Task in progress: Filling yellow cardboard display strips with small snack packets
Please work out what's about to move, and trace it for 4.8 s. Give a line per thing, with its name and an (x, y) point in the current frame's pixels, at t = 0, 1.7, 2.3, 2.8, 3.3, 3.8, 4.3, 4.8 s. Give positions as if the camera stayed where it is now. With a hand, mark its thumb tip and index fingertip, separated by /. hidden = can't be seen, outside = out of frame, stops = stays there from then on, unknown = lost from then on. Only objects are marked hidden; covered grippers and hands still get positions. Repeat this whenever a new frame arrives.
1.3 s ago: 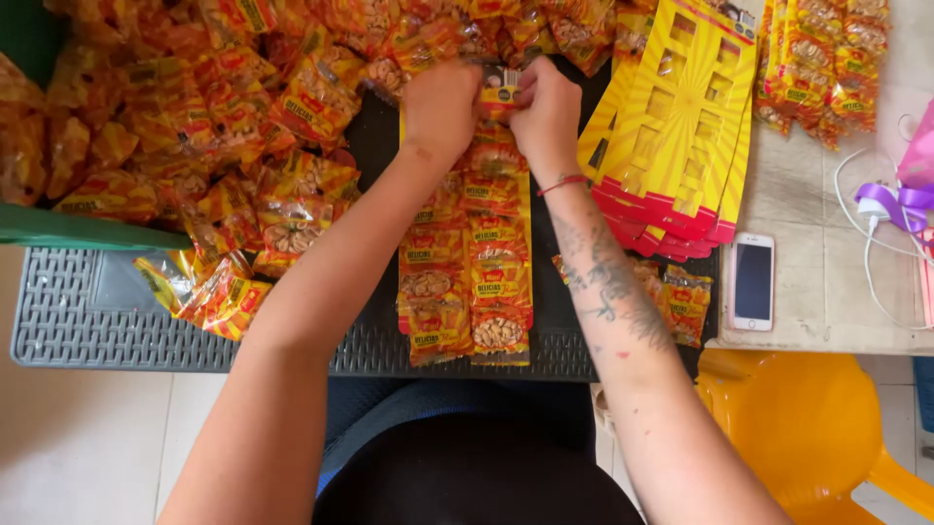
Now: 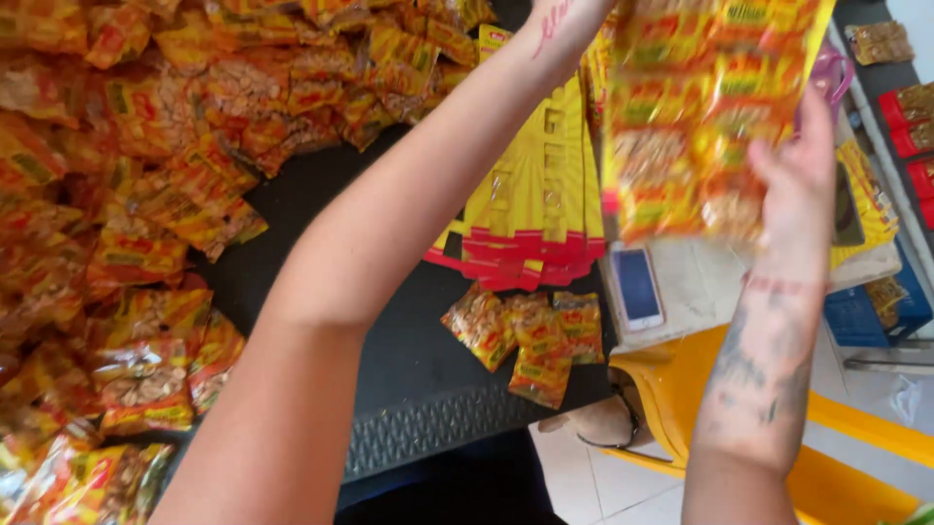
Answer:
yellow cardboard display strip: (708, 88) (484, 173) stops
yellow cardboard display strip: (533, 146) hidden (301, 255) (326, 281) stops
orange snack packet: hidden hidden (384, 61) (328, 290) (299, 417) (315, 437) (305, 446) (305, 446)
orange snack packet: hidden hidden hidden hidden hidden hidden (274, 355) (328, 434)
right hand: (751, 146)/(802, 81) (533, 233)/(539, 197) (376, 79)/(384, 22) (319, 284)/(336, 295) (324, 375)/(322, 375) (309, 498)/(286, 420) (290, 361)/(297, 347) (320, 439)/(320, 383)

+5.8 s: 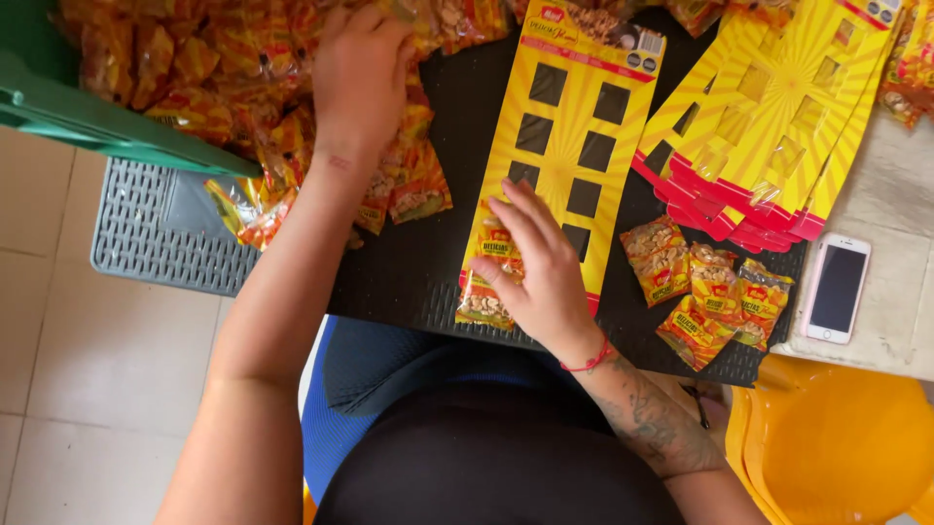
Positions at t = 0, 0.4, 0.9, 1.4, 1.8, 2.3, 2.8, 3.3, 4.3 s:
orange snack packet: (496, 248) (503, 271) stops
orange snack packet: hidden (507, 205) (518, 217) (495, 215) (509, 234) stops
orange snack packet: hidden hidden hidden hidden (423, 65) (509, 190) (531, 197) (531, 201) (503, 182)
left hand: (405, 44)/(414, 28) (504, 231)/(461, 173) (499, 286)/(475, 237) (354, 105)/(340, 55) (423, 108)/(432, 106) (515, 227)/(499, 146) (553, 231)/(564, 213) (535, 174)/(543, 140) (388, 29)/outside
right hand: (472, 254)/(491, 190) (537, 160)/(531, 157) (510, 144)/(515, 163) (452, 249)/(489, 152) (483, 166)/(477, 124) (530, 163)/(534, 164) (524, 247)/(548, 212) (560, 159)/(557, 160) (456, 241)/(485, 146)

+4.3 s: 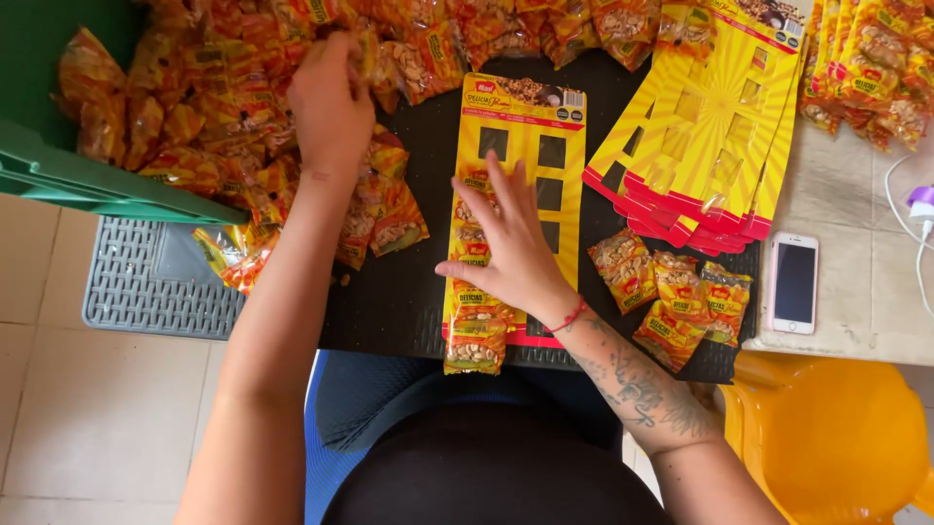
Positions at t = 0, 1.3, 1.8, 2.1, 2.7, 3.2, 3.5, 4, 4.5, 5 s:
orange snack packet: (365, 58) (504, 206) (479, 145) (489, 149) stops
orange snack packet: hidden hidden (432, 55) (456, 56) (550, 368) (526, 345) (538, 342) stops
orange snack packet: hidden hidden hidden hidden hidden hidden hidden (377, 147) (341, 167) (454, 222)
left hand: (358, 88)/(356, 63) (479, 204)/(487, 202) (471, 100)/(429, 60) (438, 76)/(396, 30) (550, 350)/(546, 301) (475, 250)/(467, 224) (400, 130)/(352, 94) (376, 155)/(372, 147) (338, 165)/(291, 150) (402, 180)/(374, 180)
right hand: (436, 269)/(453, 181) (505, 219)/(513, 184) (478, 139)/(496, 103) (478, 142)/(508, 92) (560, 329)/(562, 321) (514, 359)/(518, 325) (524, 348)/(530, 313) (460, 239)/(461, 182) (388, 154)/(369, 143) (519, 220)/(504, 211)

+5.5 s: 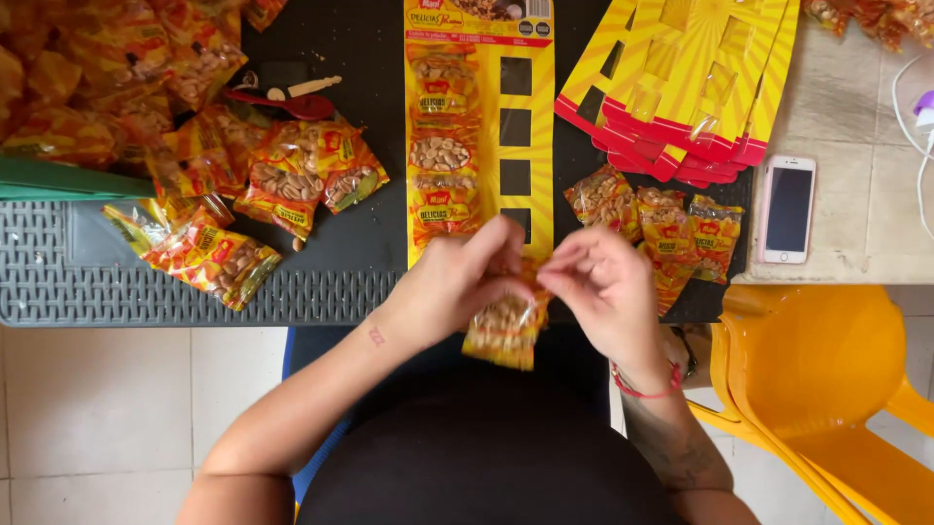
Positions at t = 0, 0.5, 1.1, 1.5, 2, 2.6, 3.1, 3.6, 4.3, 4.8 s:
orange snack packet: (506, 318) (493, 243) (510, 243) stops
orange snack packet: hidden hidden (150, 24) (192, 59) (493, 225) (516, 188) (509, 186) (509, 189) stops
orange snack packet: hidden hidden hidden hidden hidden hidden hidden (459, 148) (232, 204) (520, 185)
left hand: (535, 293)/(518, 261) (465, 168)/(481, 148) (158, 7)/(124, 1) (184, 50)/(173, 41) (502, 252)/(475, 242) (478, 143)/(486, 141) (127, 64)/outside (458, 143)/(447, 153) (232, 222)/(285, 208) (521, 176)/(524, 163)
right hand: (535, 268)/(544, 253) (517, 239)/(512, 215) (498, 228)/(510, 197) (431, 204)/(437, 161) (474, 262)/(475, 237) (543, 153)/(549, 149) (476, 220)/(492, 162) (465, 209)/(468, 176) (477, 93)/(444, 68) (538, 163)/(542, 150)

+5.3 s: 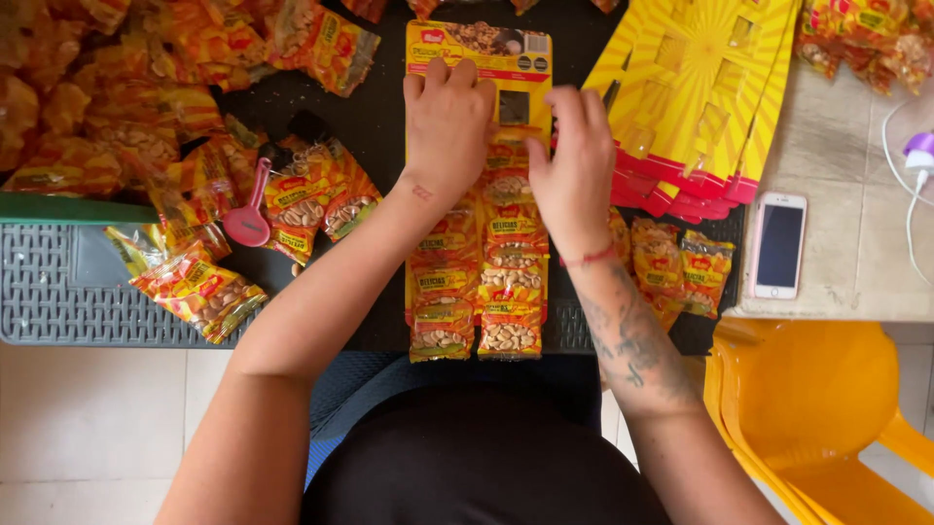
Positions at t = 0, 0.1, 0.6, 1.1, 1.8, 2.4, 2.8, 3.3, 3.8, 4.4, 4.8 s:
yellow cardboard display strip: (477, 175) (477, 175) (477, 175) (477, 175) (479, 182) (746, 121) outside outside outside outside outside
orange snack packet: (442, 335) (442, 335) (442, 335) (442, 335) (442, 335) (618, 336) (924, 37) (843, 3) (833, 14) (895, 42) (895, 42)
orange snack packet: (444, 289) (444, 289) (444, 289) (444, 289) (444, 289) (628, 280) outside hidden hidden hidden hidden
orange snack packet: (447, 241) (447, 241) (447, 241) (447, 241) (447, 241) (636, 228) outside hidden hidden hidden hidden
orange snack packet: (440, 178) (440, 178) (440, 178) (440, 178) (440, 178) (648, 169) hidden hidden hidden hidden hidden
orange snack packet: (441, 115) (441, 115) (441, 115) (441, 115) (441, 115) (693, 31) hidden hidden hidden hidden hidden
orange snack packet: (511, 332) (511, 332) (511, 332) (511, 332) (511, 332) (705, 340) outside (899, 39) (888, 44) (932, 43) outside
orange snack packet: (512, 280) (512, 280) (512, 280) (512, 280) (512, 280) (736, 282) outside hidden hidden hidden hidden
orange snack packet: (512, 230) (512, 230) (512, 230) (512, 230) (512, 230) (765, 220) outside hidden hidden hidden hidden
orange snack packet: (508, 168) (499, 163) (495, 169) (490, 176) (490, 176) (842, 138) hidden hidden hidden hidden hidden
orange snack packet: (328, 48) (328, 48) (500, 120) (535, 149) (513, 111) (900, 48) hidden hidden hidden hidden hidden
left hand: (489, 119)/(478, 102) (415, 89)/(422, 58) (479, 166)/(497, 91) (419, 212)/(419, 183) (451, 46)/outside outside (575, 170)/(579, 140) (666, 179)/(696, 116) (694, 192)/(706, 110) (698, 190)/(700, 117) (711, 179)/(705, 110)
right hand: (538, 134)/(545, 107) (482, 185)/(484, 150) (487, 146)/(485, 103) (534, 113)/(526, 110) (489, 115)/(508, 71) (740, 246)/(814, 175) outside (748, 105)/(771, 100) (876, 43)/(928, 51) (904, 17)/outside (770, 152)/(787, 132)

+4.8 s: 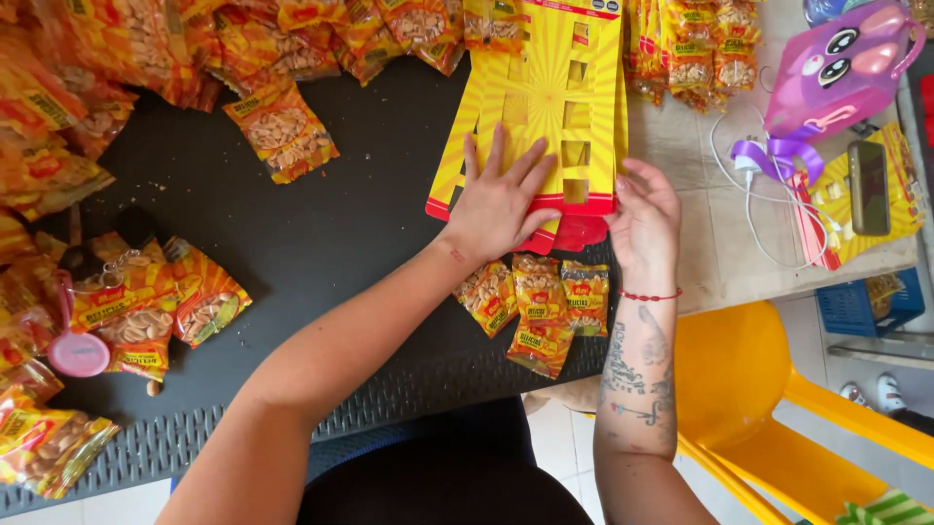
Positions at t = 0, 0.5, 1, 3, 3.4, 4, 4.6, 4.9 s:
yellow cardboard display strip: (547, 88) (540, 95) (548, 94) hidden hidden (483, 318) (599, 404) hidden
orange snack packet: (537, 287) (537, 287) (537, 287) (537, 287) (537, 287) (557, 298) (578, 309) hidden
left hand: (566, 218)/(549, 155) (561, 164)/(549, 168) (551, 234)/(573, 156) unknown
right hand: (616, 182)/(626, 162) (571, 190)/(602, 177) (588, 198)/(612, 185) (496, 235)/(541, 188) (621, 212)/(607, 220) (549, 219)/(567, 200) outside/(738, 458) unknown

